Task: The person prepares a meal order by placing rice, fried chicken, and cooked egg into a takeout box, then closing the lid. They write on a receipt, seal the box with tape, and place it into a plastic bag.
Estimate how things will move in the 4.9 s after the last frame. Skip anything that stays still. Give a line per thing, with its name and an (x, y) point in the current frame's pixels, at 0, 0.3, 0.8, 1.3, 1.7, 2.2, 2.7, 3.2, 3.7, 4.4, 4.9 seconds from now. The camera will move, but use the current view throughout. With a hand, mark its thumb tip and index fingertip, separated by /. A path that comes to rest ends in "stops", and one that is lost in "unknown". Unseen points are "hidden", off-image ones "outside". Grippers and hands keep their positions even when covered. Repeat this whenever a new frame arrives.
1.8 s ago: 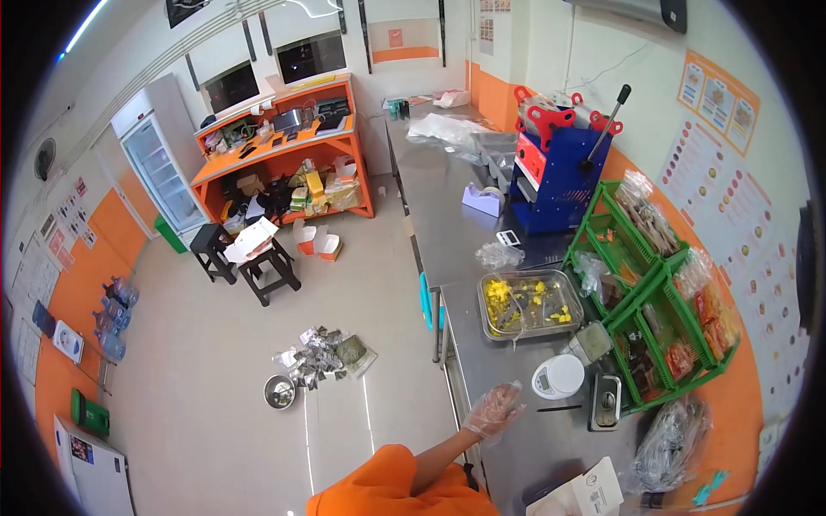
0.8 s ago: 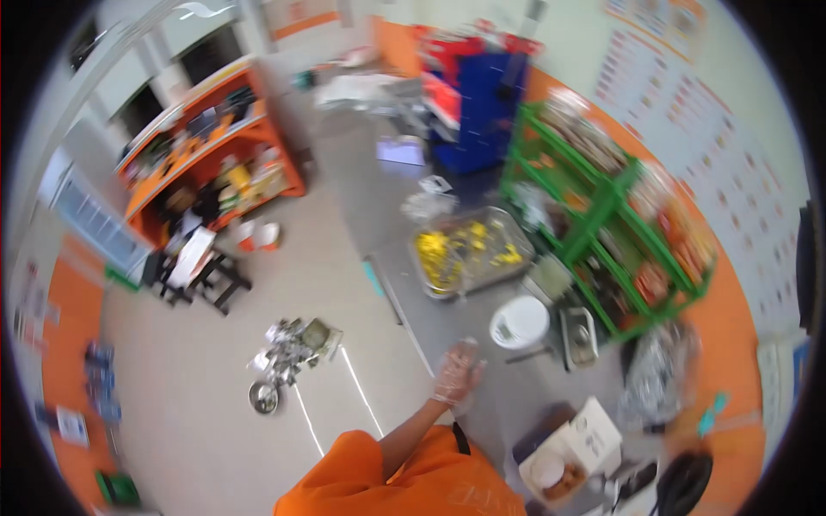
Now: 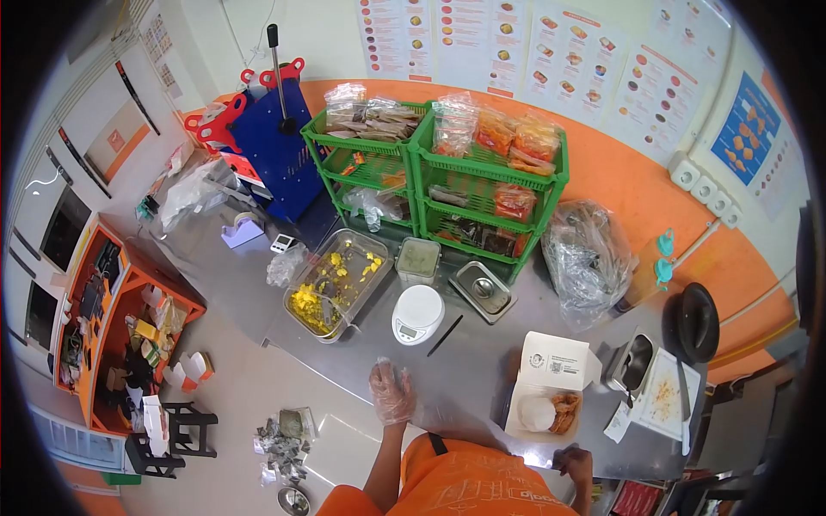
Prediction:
dark sauce sachet: hidden hidden hidden hidden hidden hidden (444, 190) (472, 288) (543, 394) (553, 396) (545, 398)
left hand: (404, 374)/(385, 361) (403, 375)/(384, 362) (403, 375)/(384, 361) (404, 375)/(385, 361) (395, 361)/(375, 350) (446, 206)/(449, 195) (452, 198)/(451, 196) (472, 284)/(460, 280) (544, 396)/(542, 392) (552, 405)/(555, 394) (581, 311)/(580, 303)

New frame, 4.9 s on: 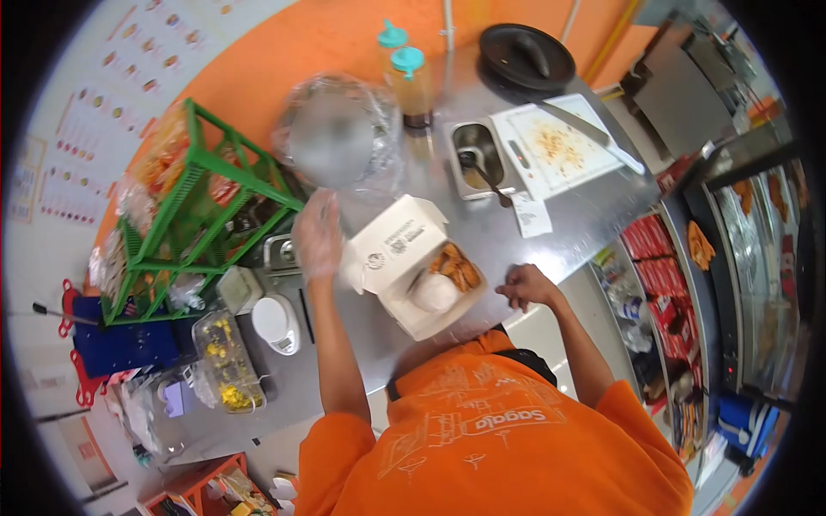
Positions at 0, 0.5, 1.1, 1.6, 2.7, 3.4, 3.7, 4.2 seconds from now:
small clear packet of green seaweed: hidden hidden hidden (299, 134) (380, 247) (402, 287) stops
small gray measuring scoop: hidden hidden hidden hidden hidden hidden (224, 404) (238, 379)
left hand: (335, 201)/(333, 192) (353, 124)/(350, 119) (321, 135)/(313, 127) (304, 144)/(301, 143) (380, 248)/(373, 252) (239, 402)/(223, 396) (219, 395)/(213, 389) (228, 398)/(223, 394)
right hand: (501, 290)/(514, 299) (501, 290)/(516, 298) (500, 284)/(517, 297) (501, 285)/(516, 296) (507, 282)/(519, 295) (337, 375)/(343, 370) (237, 405)/(238, 399) (247, 385)/(245, 376)

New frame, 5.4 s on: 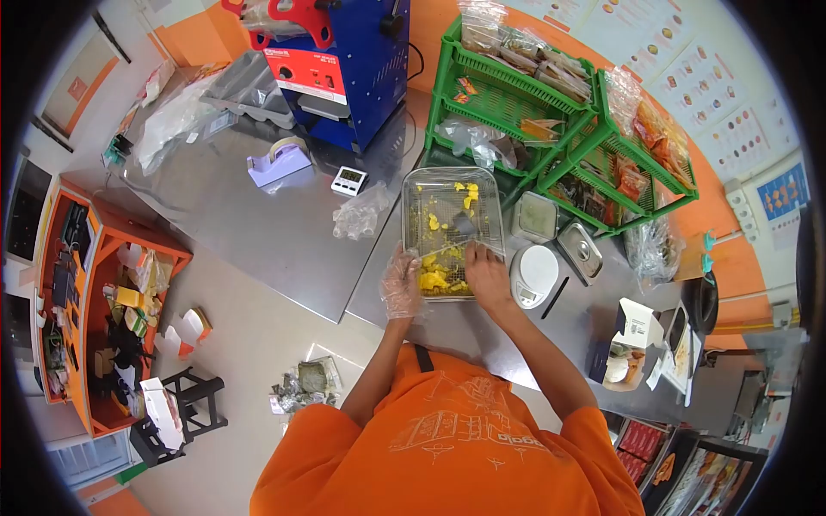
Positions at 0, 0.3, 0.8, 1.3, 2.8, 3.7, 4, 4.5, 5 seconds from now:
small gray measuring scoop: (462, 226) (423, 230) (444, 267) (449, 273) (432, 270) (423, 279) (462, 263) (436, 275) (424, 278)
left hand: (414, 263)/(413, 259) (410, 261)/(409, 258) (414, 290)/(401, 282) (420, 293)/(410, 286) (417, 292)/(410, 285) (411, 290)/(403, 281) (411, 289)/(401, 279) (415, 283)/(408, 273) (413, 282)/(402, 272)
right hand: (474, 263)/(473, 244) (459, 262)/(442, 243) (483, 289)/(465, 271) (491, 293)/(472, 276) (463, 279)/(454, 271) (456, 274)/(449, 276) (489, 269)/(483, 258) (469, 293)/(455, 280) (458, 273)/(449, 273)

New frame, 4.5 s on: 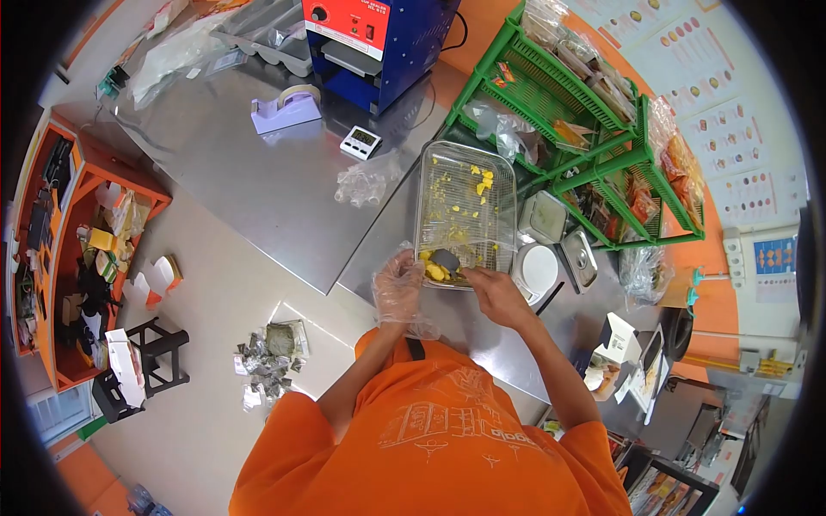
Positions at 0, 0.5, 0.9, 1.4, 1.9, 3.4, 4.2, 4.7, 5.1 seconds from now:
small gray measuring scoop: (445, 261) (430, 262) (438, 257) (558, 300) (602, 387) (492, 284) (481, 220) (486, 199) (457, 187)
left hand: (421, 266)/(413, 253) (419, 264)/(408, 251) (435, 267)/(428, 246) (470, 264)/(469, 243) (470, 248)/(464, 233) (425, 251)/(420, 232) (460, 175)/(446, 147) (445, 157)/(439, 153) (441, 164)/(441, 157)
right hand: (477, 286)/(464, 269) (467, 262)/(457, 260) (474, 262)/(462, 259) (572, 333)/(563, 323) (586, 410)/(595, 401) (502, 325)/(504, 306) (478, 240)/(493, 223) (481, 223)/(494, 200) (478, 227)/(476, 199)

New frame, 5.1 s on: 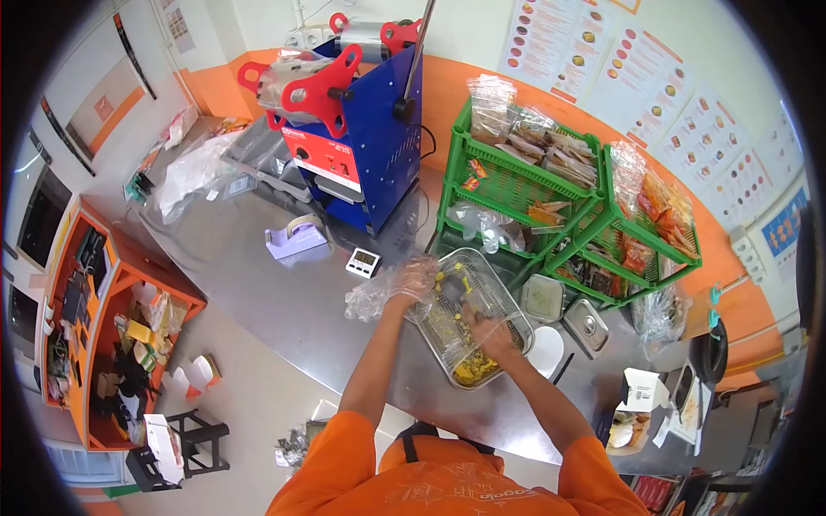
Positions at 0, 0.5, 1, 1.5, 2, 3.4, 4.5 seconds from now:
small gray measuring scoop: (450, 292) (441, 315) (460, 366) (497, 361) (463, 376) (452, 374) (630, 441)
left hand: (434, 272)/(434, 265) (440, 276)/(445, 268) (440, 271)/(429, 260) (433, 378)/(428, 370) (431, 376)/(425, 364) (431, 371)/(428, 358) (408, 358)/(408, 348)
right hand: (476, 324)/(469, 298) (476, 343)/(459, 322) (497, 382)/(477, 368) (515, 393)/(508, 374) (501, 399)/(486, 381) (473, 402)/(466, 384) (614, 463)/(619, 455)

